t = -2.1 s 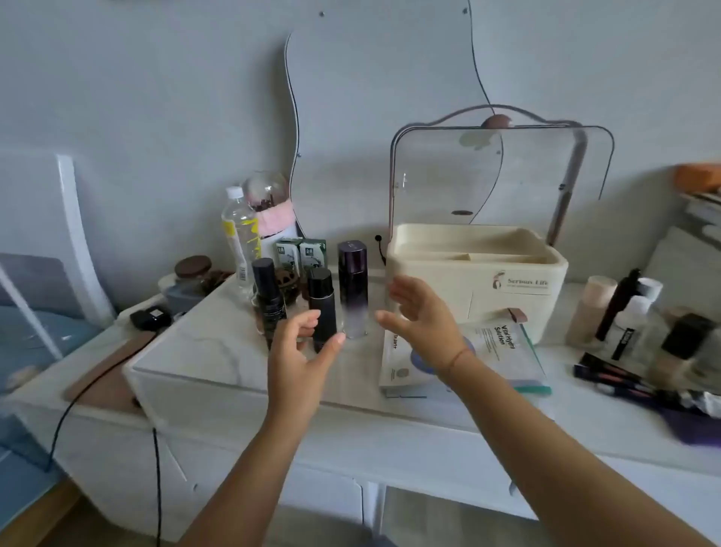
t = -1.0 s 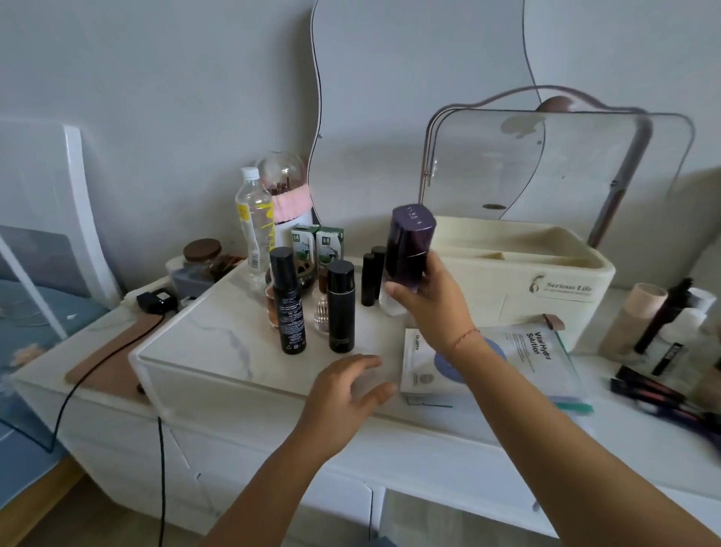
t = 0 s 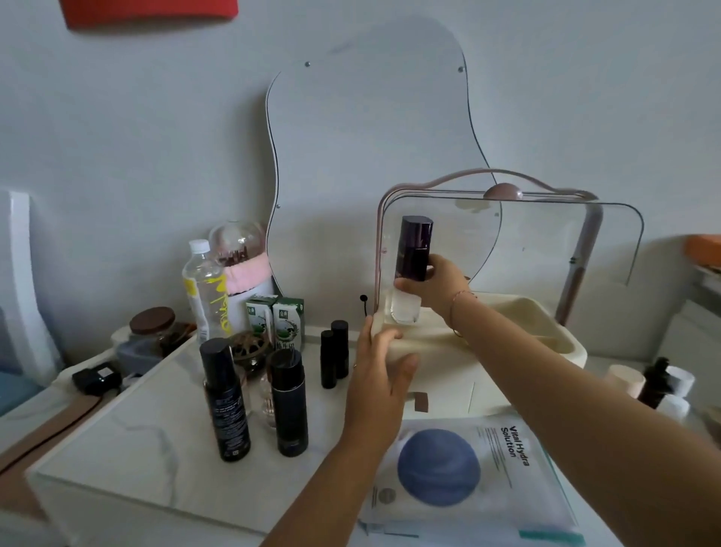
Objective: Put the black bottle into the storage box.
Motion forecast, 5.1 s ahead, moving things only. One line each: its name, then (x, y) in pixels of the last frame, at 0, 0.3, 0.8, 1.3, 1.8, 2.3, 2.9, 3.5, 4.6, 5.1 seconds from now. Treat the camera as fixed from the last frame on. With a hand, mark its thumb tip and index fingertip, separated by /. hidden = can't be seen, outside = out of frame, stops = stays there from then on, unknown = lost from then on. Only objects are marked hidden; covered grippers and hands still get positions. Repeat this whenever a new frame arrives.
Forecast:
black spray bottle with white text: (225, 400) (225, 400) (225, 400) (225, 400) (226, 403) (434, 308) (432, 272) stops
matte black bottle: (290, 403) (290, 403) (290, 403) (290, 403) (290, 403) (290, 403) (290, 403) (290, 403) (314, 404) (462, 279)
left hand: (418, 352)/(407, 329) (419, 353)/(407, 329) (409, 362)/(400, 322) (238, 427)/(206, 409) (244, 437)/(229, 414) (440, 363)/(427, 327) (412, 346)/(411, 335) (415, 350)/(413, 331) (327, 426)/(311, 401) (429, 337)/(418, 311)
right hand: (394, 281)/(408, 265) (392, 292)/(408, 276) (394, 287)/(424, 260) (403, 347)/(415, 322) (413, 355)/(419, 337) (412, 348)/(410, 316) (422, 284)/(428, 272) (433, 309)/(438, 298) (384, 395)/(384, 374) (440, 297)/(449, 278)

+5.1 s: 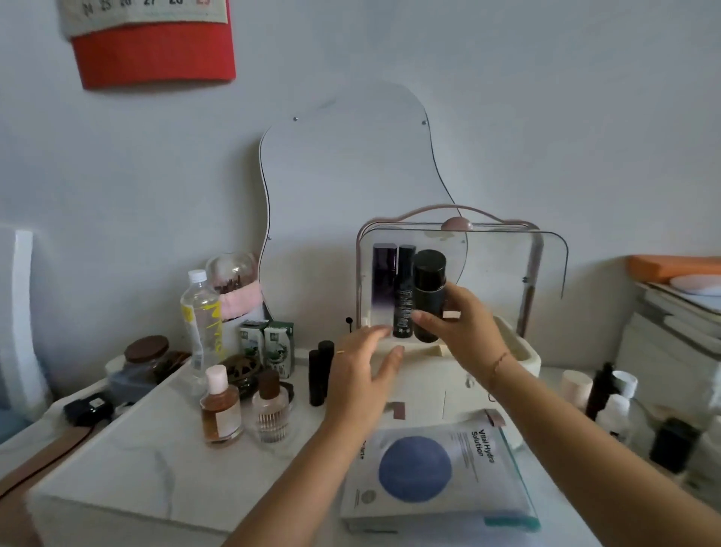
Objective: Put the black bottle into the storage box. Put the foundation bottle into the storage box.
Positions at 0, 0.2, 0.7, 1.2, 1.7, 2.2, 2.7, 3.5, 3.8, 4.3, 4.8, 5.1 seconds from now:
foundation bottle with black and gold cap: hidden hidden hidden hidden outside outside outside (550, 312) (462, 300) (449, 299) stops
left hand: (402, 348)/(393, 326) (403, 362)/(400, 347) (402, 363)/(398, 349) (401, 367)/(396, 351) (395, 369)/(388, 352) (397, 369)/(391, 352) (403, 370)/(390, 351) (410, 370)/(395, 353) (409, 365)/(395, 352) (405, 366)/(395, 352) stops
right hand: (411, 313)/(418, 297) (428, 305)/(435, 293) (424, 324)/(428, 308) (440, 307)/(450, 290) (621, 413)/(632, 393) (680, 407)/(687, 383) outside (526, 332)/(537, 298) (456, 306)/(462, 291) (454, 319)/(455, 307) (469, 302)/(472, 297) (642, 391)/(669, 371)

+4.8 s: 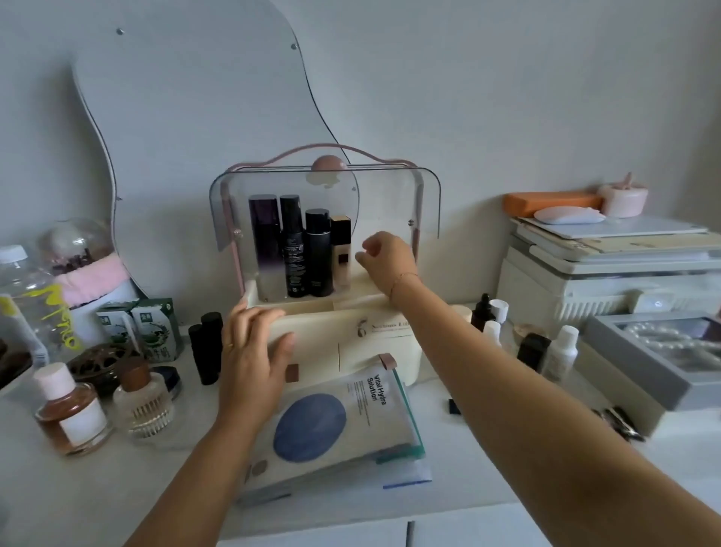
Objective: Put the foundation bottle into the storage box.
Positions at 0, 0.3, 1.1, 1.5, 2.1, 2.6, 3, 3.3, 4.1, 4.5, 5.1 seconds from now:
square foundation bottle with black cap: (532, 352) (533, 354) (537, 357) (390, 251) (364, 259) stops
beige cylindrical bottle: (461, 314) (461, 314) (461, 314) (461, 314) (461, 314) (461, 314) (461, 314) (461, 314) (461, 314) (455, 341) (457, 342)
right hand: (360, 252)/(365, 246) (506, 316)/(526, 295) (516, 359)/(548, 335) (371, 260)/(400, 223) (362, 266)/(378, 264) (363, 272)/(367, 272) (397, 288)/(399, 267) (538, 345)/(544, 337) (456, 326)/(465, 297) (437, 329)/(447, 309) (457, 336)/(463, 308)

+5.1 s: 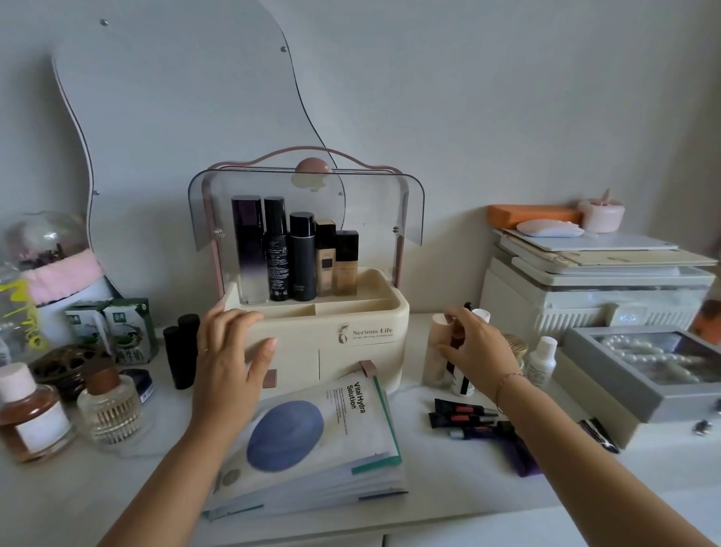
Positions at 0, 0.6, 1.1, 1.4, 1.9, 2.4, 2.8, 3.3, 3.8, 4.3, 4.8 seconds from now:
square foundation bottle with black cap: (346, 263) (346, 263) (346, 263) (346, 263) (351, 259) (357, 256) (361, 253) (373, 259) (375, 261) (373, 260) (364, 258)
beige cylindrical bottle: (437, 350) (442, 307) (398, 261) (352, 257) (340, 262) (347, 267) (346, 262) (353, 263) (347, 262) stops
left hand: (274, 337)/(259, 319) (274, 335)/(261, 319) (273, 336)/(262, 318) (272, 336)/(263, 319) (292, 310)/(288, 293) (346, 248)/(344, 228) (354, 241)/(347, 231) (355, 247)/(345, 231) (347, 281)/(329, 290) (346, 274)/(330, 296) (301, 333)/(290, 317)
right hand: (439, 344)/(445, 316) (441, 298)/(456, 279) (401, 262)/(416, 229) (356, 242)/(361, 226) (343, 243)/(352, 235) (368, 250)/(347, 222) (367, 248)/(366, 238) (389, 285)/(371, 259) (372, 286)/(359, 292) (370, 280)/(360, 281) (355, 277)/(364, 275)

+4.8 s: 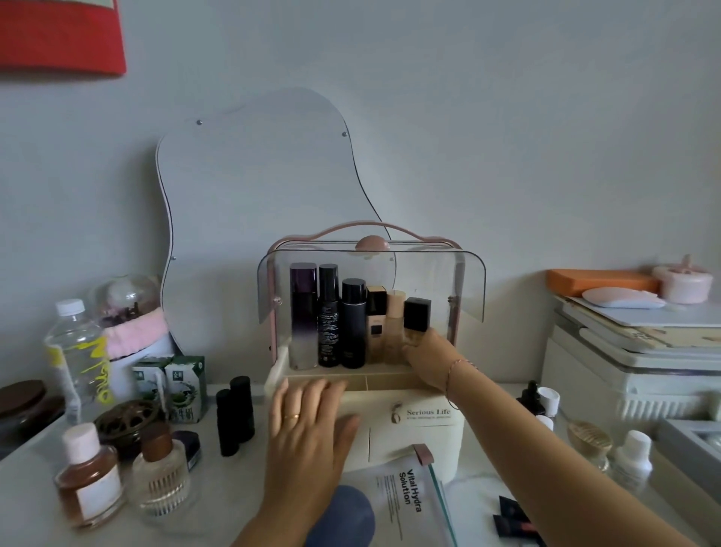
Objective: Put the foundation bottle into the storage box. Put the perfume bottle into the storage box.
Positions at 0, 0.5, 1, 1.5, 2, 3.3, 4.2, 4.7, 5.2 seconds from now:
amber perfume bottle with pink cap: (89, 479) (89, 479) (89, 479) (89, 479) (89, 479) (89, 479) (54, 480) (323, 336) (309, 333)
left hand: (352, 410)/(340, 388) (355, 414)/(338, 388) (356, 414)/(340, 388) (354, 416)/(340, 387) (355, 423)/(337, 383) (283, 437)/(262, 402) (95, 485)/(58, 473) (339, 369)/(311, 326) (308, 387)/(265, 362)
right hand: (407, 347)/(415, 343) (406, 349)/(408, 339) (409, 357)/(406, 346) (405, 361)/(394, 364) (434, 443)/(435, 404) (457, 483)/(467, 428) (359, 533)/(358, 498) (292, 369)/(309, 337) (288, 346)/(305, 334)

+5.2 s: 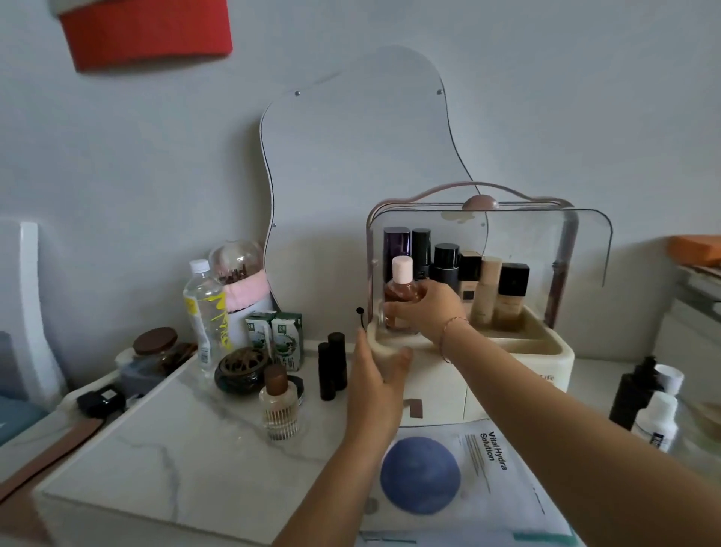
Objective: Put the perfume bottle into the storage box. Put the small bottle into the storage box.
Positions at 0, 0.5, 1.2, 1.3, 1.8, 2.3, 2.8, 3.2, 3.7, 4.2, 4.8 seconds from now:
ribbed glass perfume bottle with brown cap: (279, 405) (292, 393) (313, 372) (353, 354) (471, 287) (448, 301) (446, 308) stops
small glass jar with wooden lid: (701, 434) (701, 434) (701, 434) (701, 434) (701, 434) (701, 434) (701, 434) (701, 434) (701, 434) (698, 440) (592, 325)
left hand: (408, 343)/(363, 319) (322, 376)/(285, 360) (344, 375)/(318, 355) (385, 358)/(358, 332) (432, 342)/(414, 322) (423, 357)/(415, 344) (420, 359)/(413, 347) (417, 360)/(406, 347) (419, 360)/(407, 344) (421, 360)/(408, 344) (430, 358)/(412, 346)
right hand: (384, 306)/(398, 295) (390, 319)/(411, 320) (386, 388)/(386, 328) (382, 399)/(380, 331) (450, 310)/(462, 287) (431, 323)/(451, 311) (476, 324)/(488, 299) (712, 431)/outside (702, 445)/(706, 403) (672, 451)/(703, 425) (558, 346)/(580, 298)

